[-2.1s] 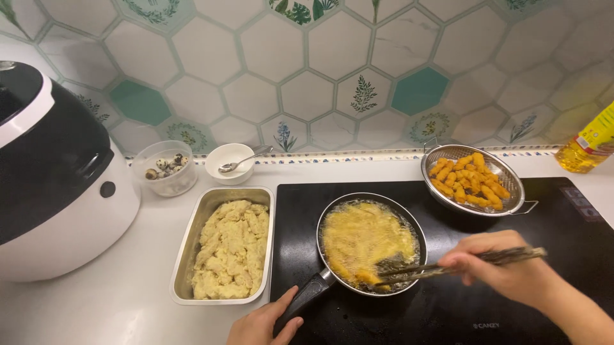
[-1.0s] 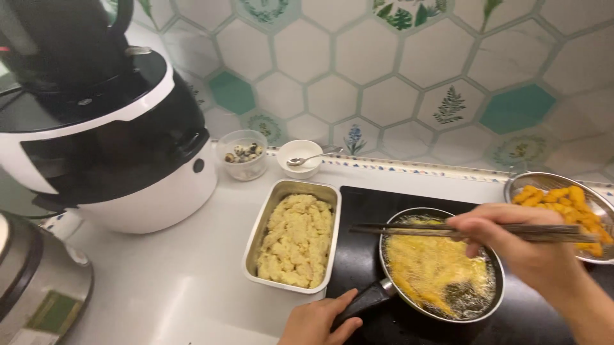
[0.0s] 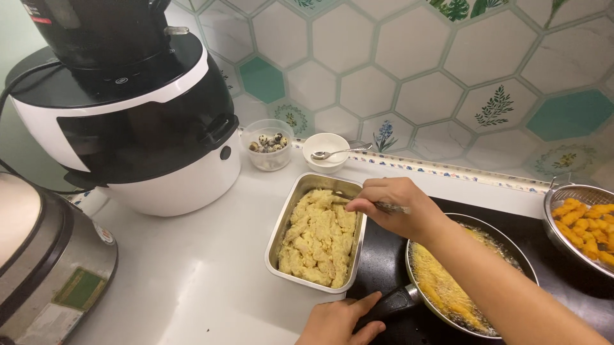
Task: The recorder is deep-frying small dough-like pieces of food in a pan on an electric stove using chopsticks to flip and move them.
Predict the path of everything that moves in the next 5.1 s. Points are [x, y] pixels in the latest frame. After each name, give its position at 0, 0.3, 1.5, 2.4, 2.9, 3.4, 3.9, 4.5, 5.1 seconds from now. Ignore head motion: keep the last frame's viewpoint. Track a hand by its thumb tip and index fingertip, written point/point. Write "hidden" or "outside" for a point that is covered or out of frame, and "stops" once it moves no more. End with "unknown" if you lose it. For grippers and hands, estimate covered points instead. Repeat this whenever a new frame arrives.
pair of dark chopsticks: [372, 203] [448, 209] [443, 210] [493, 219] outside outside outside outside [596, 339]
small pale battered piece: [339, 202] [352, 192] hidden hidden hidden hidden hidden hidden hidden
small pale battered piece: hidden hidden hidden [381, 194] [511, 338] [516, 342] [504, 324] hidden hidden
left hand: [380, 331]/[377, 296] [381, 333]/[380, 298] [380, 329]/[377, 294] [372, 331]/[373, 296] [374, 331]/[374, 295] [384, 316]/[376, 289] [381, 324]/[368, 302] stops
right hand: [353, 208]/[356, 206] [439, 196]/[426, 208] [426, 212]/[423, 205] [470, 206]/[465, 215] [597, 331]/[604, 338] [601, 339]/outside outside outside/[609, 342] [598, 323]/[580, 317]

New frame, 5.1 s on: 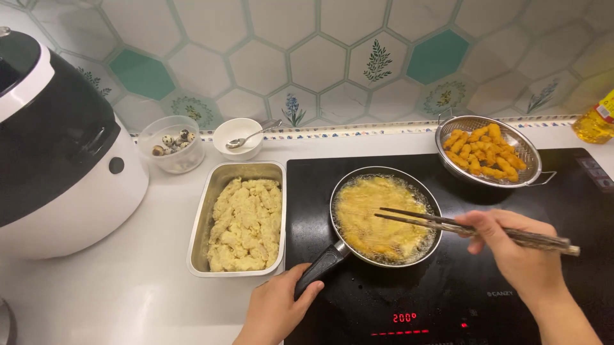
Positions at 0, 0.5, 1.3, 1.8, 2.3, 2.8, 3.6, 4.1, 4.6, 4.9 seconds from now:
pair of dark chopsticks: [476, 230] [428, 249] [453, 227] [430, 231] [448, 203] [437, 217] [422, 227] [433, 199] [450, 181] [438, 189]
right hand: [474, 217]/[464, 217] [410, 251]/[409, 242] [461, 206]/[442, 219] [415, 232]/[412, 222] [473, 173]/[447, 197] [438, 203]/[426, 208] [402, 239]/[397, 225] [423, 202]/[419, 199] [471, 150]/[449, 177] [445, 171]/[431, 183]

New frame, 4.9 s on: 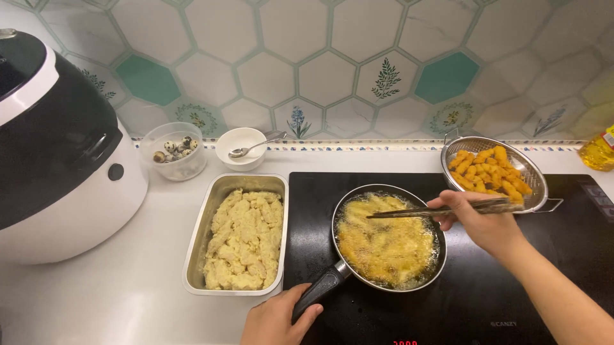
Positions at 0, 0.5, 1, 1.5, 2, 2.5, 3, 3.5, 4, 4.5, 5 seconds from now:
pair of dark chopsticks: [444, 210] [451, 205] [442, 213] [441, 202] [467, 196] [439, 206] [419, 197] [468, 188] [472, 208] [447, 205] [469, 208]
half-fried battered strip: hidden hidden hidden [360, 205] [361, 206] [365, 205] [369, 203] [379, 195] [363, 203] hidden hidden
right hand: [452, 192]/[437, 203] [463, 179]/[446, 199] [430, 214]/[426, 211] [441, 193]/[432, 198] [480, 172]/[460, 189] [437, 198]/[429, 200] [409, 190]/[406, 192] [476, 164]/[457, 181] [475, 191]/[460, 200] [443, 196]/[436, 198] [467, 195]/[458, 200]

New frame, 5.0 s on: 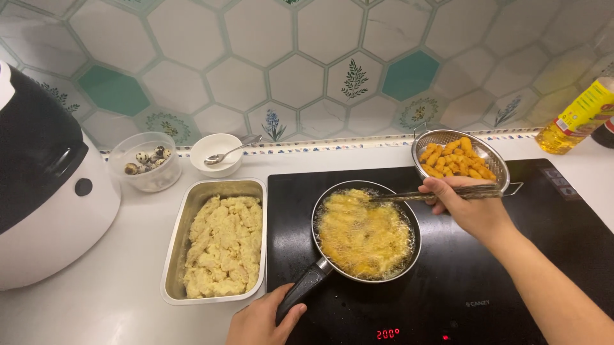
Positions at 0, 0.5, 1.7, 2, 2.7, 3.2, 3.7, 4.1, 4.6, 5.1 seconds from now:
pair of dark chopsticks: [436, 196] [447, 202] [443, 254] [426, 252] [414, 260] [433, 239] [416, 256] [399, 250] [429, 243] [415, 268]
right hand: [432, 184]/[426, 189] [437, 187]/[432, 194] [431, 245]/[423, 243] [421, 239]/[413, 243] [402, 267]/[398, 254] [451, 211]/[428, 232] [409, 249]/[404, 248] [395, 239]/[390, 242] [428, 227]/[419, 233] [400, 269]/[400, 260]

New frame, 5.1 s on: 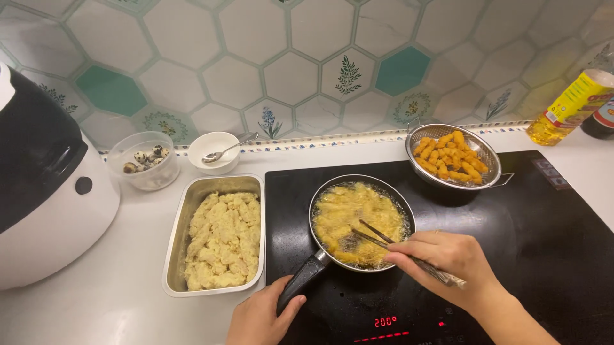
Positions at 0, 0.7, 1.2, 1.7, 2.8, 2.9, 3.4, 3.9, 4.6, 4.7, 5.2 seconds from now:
pair of dark chopsticks: [409, 254] [446, 227] [434, 240] [448, 230] [481, 247] [479, 251] [459, 249] [449, 246] [425, 239] [435, 239] [422, 252]
left hand: [301, 299]/[291, 276] [302, 300]/[291, 277] [302, 301]/[292, 278] [301, 302]/[292, 277] [296, 293]/[287, 267] [294, 293]/[285, 266] stops
right hand: [395, 255]/[394, 247] [465, 203]/[441, 221] [441, 220]/[424, 230] [449, 211]/[438, 221] [484, 220]/[468, 236] [482, 225]/[467, 239] [446, 217]/[450, 244] [440, 235]/[436, 236] [438, 218]/[421, 233] [440, 220]/[424, 232] [413, 239]/[406, 244]

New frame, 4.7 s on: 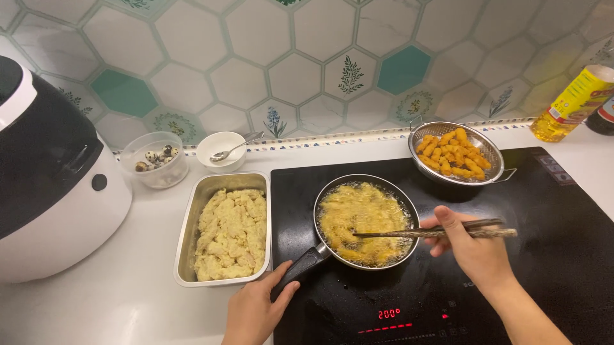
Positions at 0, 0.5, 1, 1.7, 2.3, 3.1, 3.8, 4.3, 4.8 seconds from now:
pair of dark chopsticks: [435, 232] [422, 244] [430, 234] [456, 228] [465, 232] [462, 226] [457, 228] [458, 242] [470, 230]
right hand: [440, 213]/[425, 226] [413, 232]/[406, 237] [431, 224]/[419, 225] [454, 213]/[444, 218] [459, 223]/[454, 220] [460, 213]/[453, 217] [453, 210]/[447, 221] [442, 227]/[451, 238] [476, 211]/[464, 223]

